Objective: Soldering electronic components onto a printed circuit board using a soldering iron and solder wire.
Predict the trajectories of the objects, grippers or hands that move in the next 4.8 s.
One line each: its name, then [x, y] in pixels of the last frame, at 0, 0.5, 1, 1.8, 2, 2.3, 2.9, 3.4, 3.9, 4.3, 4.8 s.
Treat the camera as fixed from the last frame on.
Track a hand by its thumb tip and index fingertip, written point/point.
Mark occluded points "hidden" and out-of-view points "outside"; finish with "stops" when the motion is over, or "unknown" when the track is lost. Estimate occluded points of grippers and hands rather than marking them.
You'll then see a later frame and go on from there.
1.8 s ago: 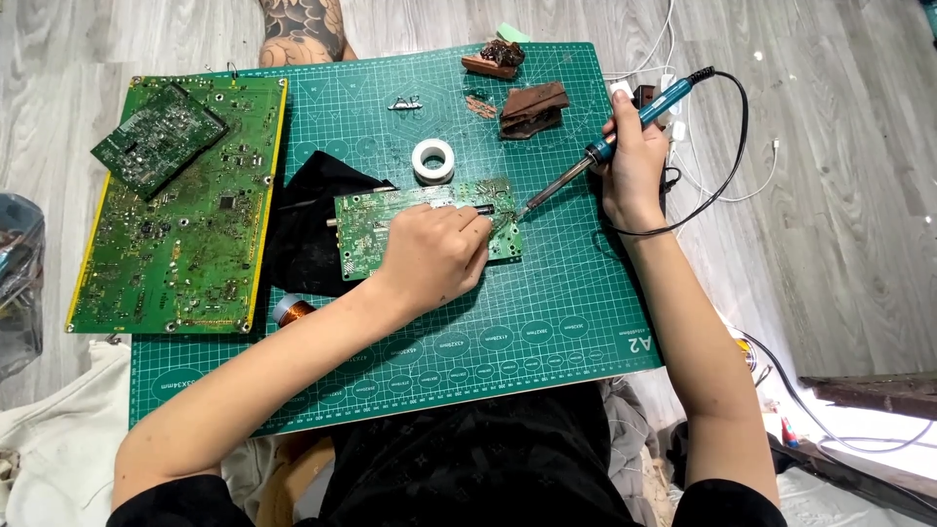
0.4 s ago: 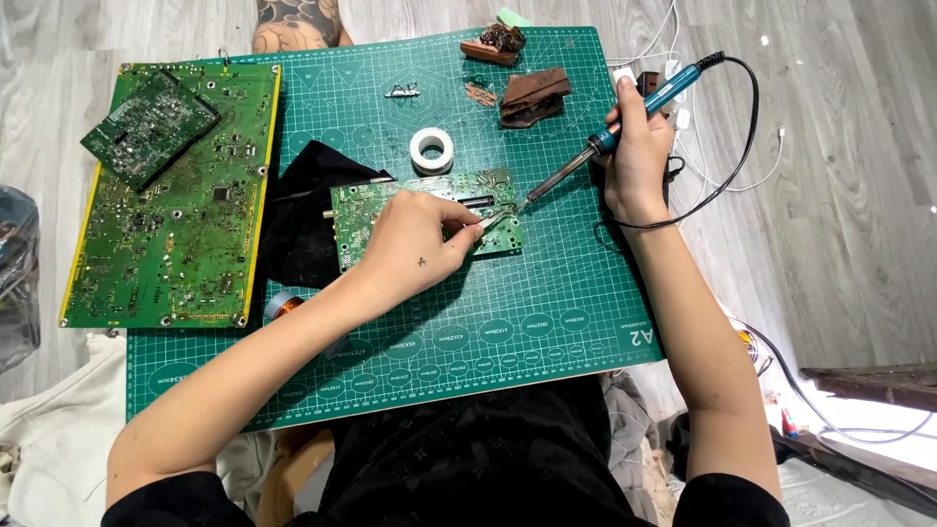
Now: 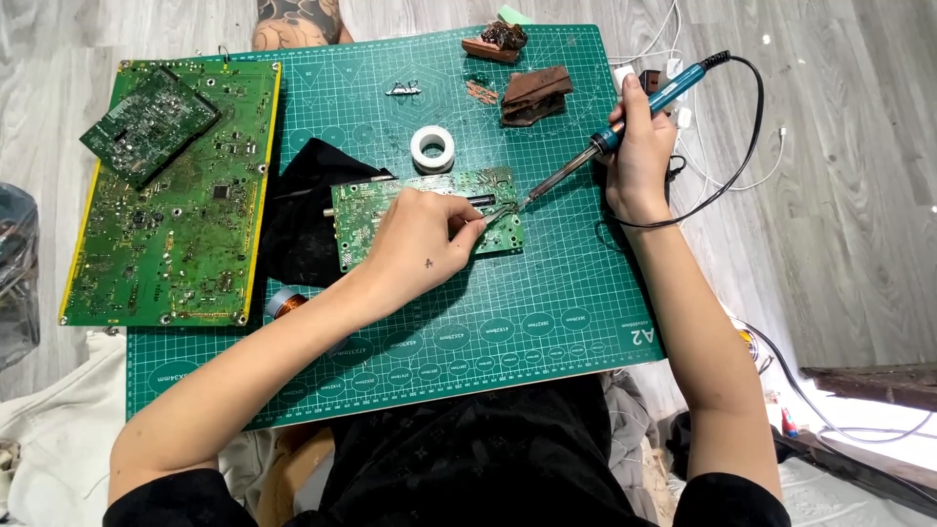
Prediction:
teal-handled soldering iron: [611, 136] [615, 136] [616, 137] [626, 120] [623, 123] [622, 118] [619, 118] [627, 108] [567, 119] [542, 139] [519, 172]
green circuit board with black slot and edge connectors: [425, 220] [425, 220] [425, 220] [427, 215] [428, 217] [426, 214] [383, 204] [374, 194] [370, 181] stops
curved metal tweezers: [489, 218] [490, 226] [435, 219] [345, 207] [343, 212] [341, 208] [342, 200] [344, 193] [323, 174] hidden hidden
left hand: [474, 225]/[478, 228] [477, 236]/[476, 234] [475, 237]/[466, 249] [364, 272]/[349, 156] [360, 277]/[344, 168] [362, 275]/[338, 170] [282, 171]/[348, 89] [328, 247]/[368, 139] [345, 221]/[312, 103] [338, 213]/[313, 144] [349, 206]/[333, 207]
right hand: [636, 81]/[623, 112] [641, 83]/[626, 109] [643, 81]/[627, 94] [670, 68]/[630, 106] [665, 66]/[627, 106] [664, 60]/[625, 101] [661, 66]/[632, 104] [657, 56]/[635, 92] [573, 70]/[567, 82] [551, 102]/[545, 115] [529, 127]/[523, 152]

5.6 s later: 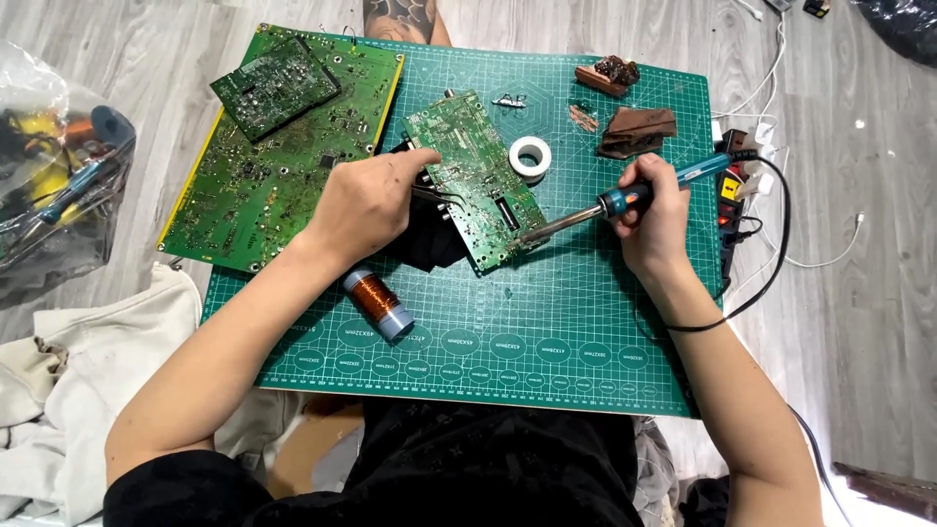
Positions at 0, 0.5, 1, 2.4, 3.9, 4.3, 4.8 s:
teal-handled soldering iron: [622, 201] [649, 186] [646, 183] stops
curved metal tweezers: [427, 192] [447, 199] [448, 201] [449, 203] [450, 201] hidden hidden
left hand: [403, 163]/[435, 155] [439, 198]/[440, 184] [445, 199]/[436, 195] [446, 202]/[436, 200] [448, 199]/[435, 196] stops
right hand: [646, 155]/[626, 187] [683, 137]/[656, 174] [691, 132]/[652, 172] [688, 131]/[648, 171] [684, 131]/[648, 173] [686, 129]/[648, 168] [681, 130]/[644, 165]

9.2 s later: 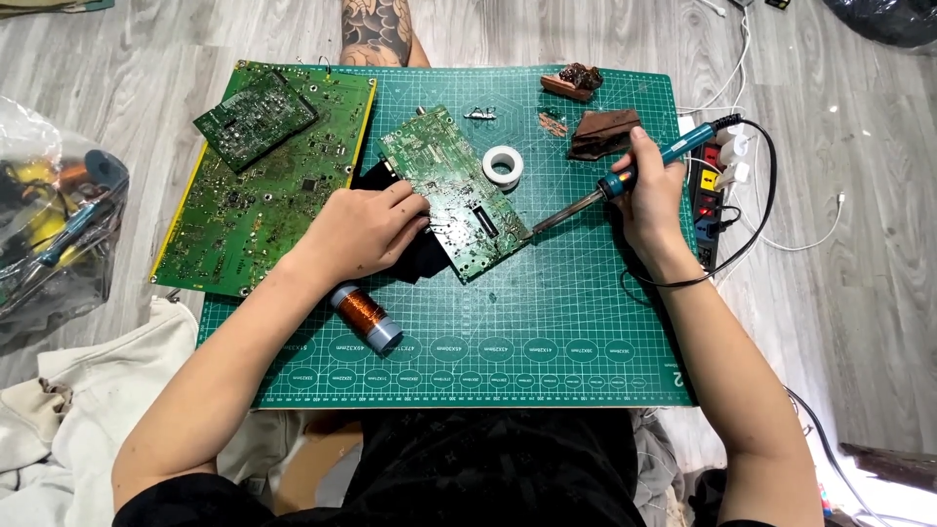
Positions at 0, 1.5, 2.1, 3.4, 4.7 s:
left hand: [425, 217]/[412, 213] [424, 216]/[411, 213] [423, 216]/[410, 213] [472, 239]/[474, 243] [481, 224]/[467, 241]

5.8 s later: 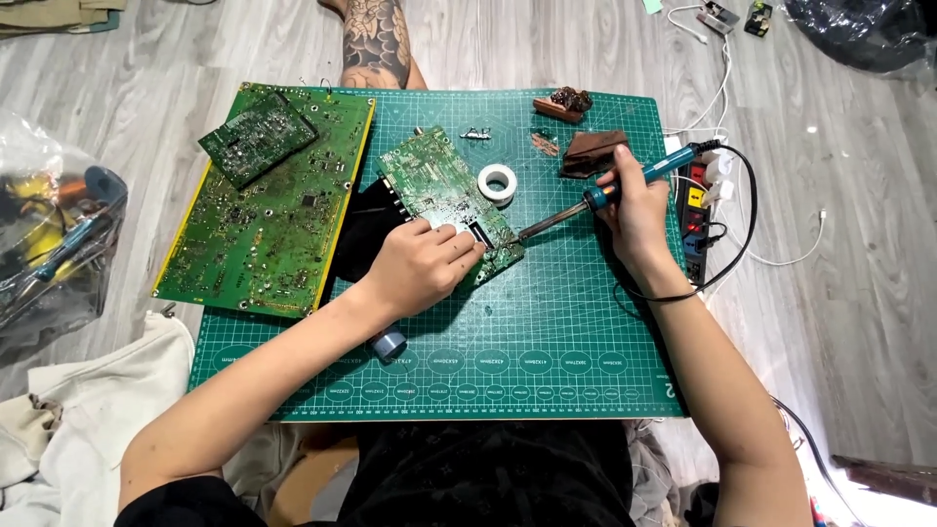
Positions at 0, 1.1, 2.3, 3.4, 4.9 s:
curved metal tweezers: hidden hidden [391, 200] [366, 207] [451, 255]
left hand: [480, 241]/[468, 252] [474, 235]/[465, 247] [389, 193]/[388, 198] [373, 209]/[385, 205] [449, 244]/[449, 252]

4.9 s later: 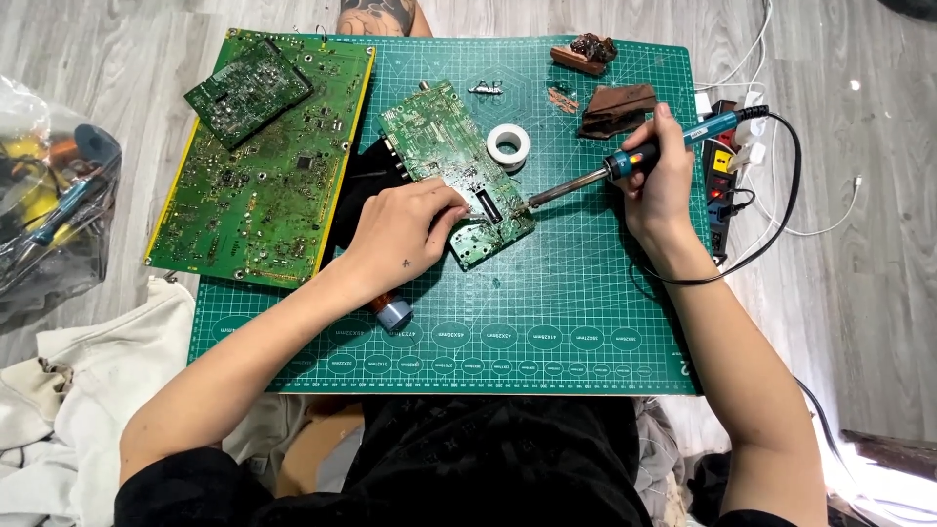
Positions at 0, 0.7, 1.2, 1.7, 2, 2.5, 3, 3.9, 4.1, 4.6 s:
right hand: [669, 108]/[628, 152] [669, 104]/[630, 147] [667, 104]/[628, 149] [667, 102]/[630, 148] [673, 100]/[634, 146] [665, 98]/[629, 146] [656, 100]/[626, 145] stops

